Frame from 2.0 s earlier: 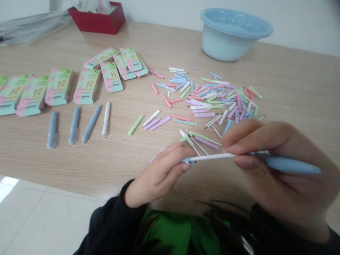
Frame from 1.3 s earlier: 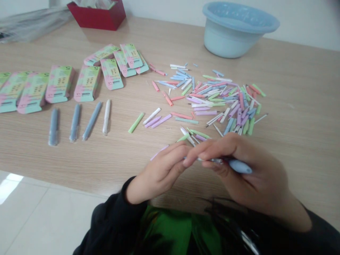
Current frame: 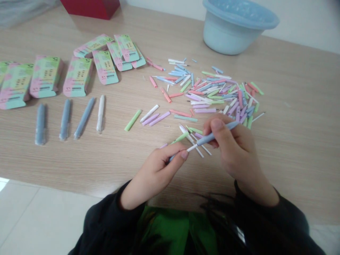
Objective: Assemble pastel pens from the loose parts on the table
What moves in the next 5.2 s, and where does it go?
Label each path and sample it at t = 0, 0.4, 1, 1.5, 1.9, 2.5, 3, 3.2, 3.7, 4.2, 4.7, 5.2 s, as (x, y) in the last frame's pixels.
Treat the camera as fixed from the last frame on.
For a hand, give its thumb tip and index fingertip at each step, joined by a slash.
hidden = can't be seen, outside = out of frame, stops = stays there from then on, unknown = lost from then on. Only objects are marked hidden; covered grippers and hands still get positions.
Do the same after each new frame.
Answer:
light blue pen barrel: (217, 133) (205, 139) (203, 141) (197, 140) (202, 142) (201, 143) (200, 142) (197, 143) (195, 142) (195, 139) (188, 142) (189, 142)
light blue pen tip section: (172, 158) (180, 156) (182, 152) (179, 150) (178, 154) (175, 153) (180, 152) (176, 153) (167, 154) (168, 157) (162, 155) (163, 156)
left hand: (188, 152)/(181, 168) (188, 163)/(196, 156) (184, 156)/(183, 164) (181, 149)/(180, 150) (182, 147)/(181, 156) (178, 142)/(180, 163) (184, 148)/(177, 167) (185, 150)/(180, 155) (187, 150)/(188, 161) (187, 151)/(191, 158) (181, 153)/(192, 151) (182, 154)/(190, 155)
right hand: (212, 118)/(208, 141) (194, 136)/(197, 149) (188, 146)/(188, 153) (185, 141)/(182, 150) (191, 141)/(186, 155) (191, 143)/(177, 147) (189, 142)/(176, 147) (186, 144)/(173, 147) (179, 145)/(173, 146) (180, 145)/(195, 150) (181, 150)/(184, 146) (175, 158)/(182, 145)

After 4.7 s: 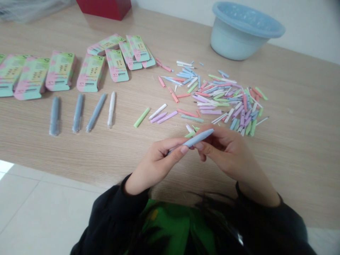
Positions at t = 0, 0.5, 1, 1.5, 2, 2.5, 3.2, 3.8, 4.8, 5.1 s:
light blue pen barrel: (199, 138) (199, 138) (200, 141) (205, 136) (213, 134) (204, 134) (205, 134) (206, 135) (205, 136) (217, 137)
light blue pen tip section: (173, 149) (174, 151) (179, 152) (181, 147) (183, 143) (179, 146) (182, 143) (191, 143) (182, 146) (187, 148)
left hand: (192, 148)/(201, 148) (192, 149)/(199, 151) (191, 149)/(196, 152) (191, 145)/(181, 146) (186, 135)/(183, 142) (180, 131)/(182, 149) (183, 134)/(186, 143) (190, 139)/(184, 160) (195, 146)/(194, 143) (188, 134)/(190, 154)
right hand: (193, 145)/(195, 142) (187, 152)/(193, 141) (185, 147)/(197, 150) (192, 143)/(195, 143) (205, 136)/(206, 134) (196, 138)/(195, 136) (197, 137)/(195, 135) (195, 139)/(191, 140) (203, 137)/(202, 137) (216, 135)/(216, 135)

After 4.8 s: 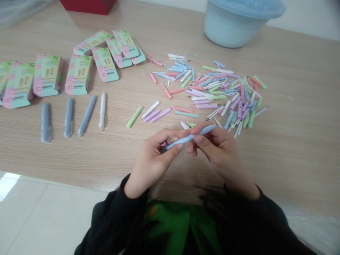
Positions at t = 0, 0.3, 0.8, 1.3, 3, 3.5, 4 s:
light blue pen barrel: (197, 134) (208, 134) (200, 135) (201, 134) (43, 118) (31, 112) (4, 118)
light blue pen tip section: (172, 145) (176, 148) (173, 144) (181, 143) hidden hidden hidden
wrapped blue pen: (46, 122) (46, 122) (46, 122) (46, 122) (46, 122) (46, 122) (51, 108)
left hand: (187, 144)/(186, 141) (179, 133)/(183, 153) (174, 130)/(178, 144) (182, 136)/(177, 151) (45, 120)/(52, 122) (35, 118)/(49, 126) (20, 127)/(26, 131)
right hand: (193, 135)/(192, 135) (207, 132)/(206, 132) (200, 134)/(199, 132) (200, 134)/(197, 132) (109, 112)/(108, 116) (78, 113)/(77, 116) (43, 128)/(44, 125)

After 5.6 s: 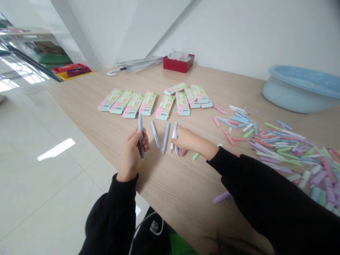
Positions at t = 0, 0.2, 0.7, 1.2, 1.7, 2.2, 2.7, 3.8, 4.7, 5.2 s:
light blue pen barrel: (141, 135) (143, 136) (146, 134) (151, 137) (161, 129) (161, 131) stops
wrapped blue pen: (155, 134) (155, 134) (155, 134) (158, 133) (163, 132) (166, 131) stops
purple pen cap: hidden hidden hidden hidden hidden (219, 154) (217, 151) (238, 143) (252, 168) (234, 170)
left hand: (143, 130)/(145, 134) (145, 131)/(148, 135) (148, 130)/(146, 137) (153, 130)/(150, 129) (162, 132)/(162, 134) (172, 127)/(164, 116) (222, 153)/(211, 152) (238, 149)/(235, 154) (275, 178)/(266, 191) (255, 182)/(238, 176)
right hand: (167, 139)/(170, 136) (173, 138)/(177, 133) (166, 136)/(168, 131) (165, 136)/(167, 131) (174, 135)/(173, 131) (328, 198)/(300, 189) (318, 199)/(293, 190) (229, 163)/(223, 165) (307, 188)/(306, 192) (305, 190)/(289, 185)

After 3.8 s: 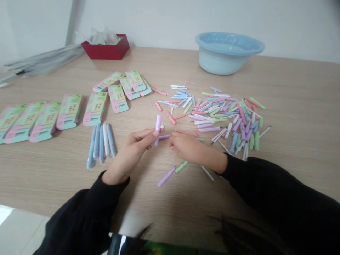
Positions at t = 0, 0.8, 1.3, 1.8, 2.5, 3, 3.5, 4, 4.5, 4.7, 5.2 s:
purple pen cap: (158, 129) (144, 158) (151, 161) (153, 165) (157, 172) (156, 174) (140, 181) (139, 179) (153, 162) (162, 156) hidden
white pen refill: (220, 135) (220, 135) (220, 135) (211, 137) (254, 143) (231, 141) (224, 139) (218, 137) (213, 135) (211, 140) hidden
left hand: (161, 134)/(164, 139) (176, 155)/(176, 168) (175, 160)/(171, 158) unknown
right hand: (173, 145)/(170, 149) (211, 147)/(213, 150) (226, 143)/(218, 143) (216, 135)/(213, 138) (240, 147)/(242, 148) (218, 143)/(213, 144) (191, 140)/(191, 147) (192, 143)/(189, 149) (219, 139)/(207, 137) (214, 144)/(204, 138) (197, 149)/(195, 151)

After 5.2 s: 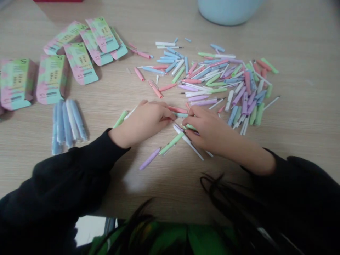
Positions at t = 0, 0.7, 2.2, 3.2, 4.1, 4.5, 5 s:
purple pen barrel: (205, 137) (205, 137) (205, 137) (204, 130) (187, 145) (229, 129) hidden
small purple pen tip piece: hidden hidden (111, 154) (138, 145) (174, 142) hidden hidden
left hand: (171, 119)/(176, 122) (177, 122)/(178, 124) (118, 155)/(118, 159) (151, 145)/(148, 147) (182, 146)/(187, 144) (172, 133)/(178, 115) (204, 171)/(203, 130)
right hand: (186, 127)/(184, 129) (180, 125)/(182, 128) (161, 155)/(171, 166) (203, 132)/(203, 132) (190, 150)/(182, 146) (231, 124)/(231, 83) unknown

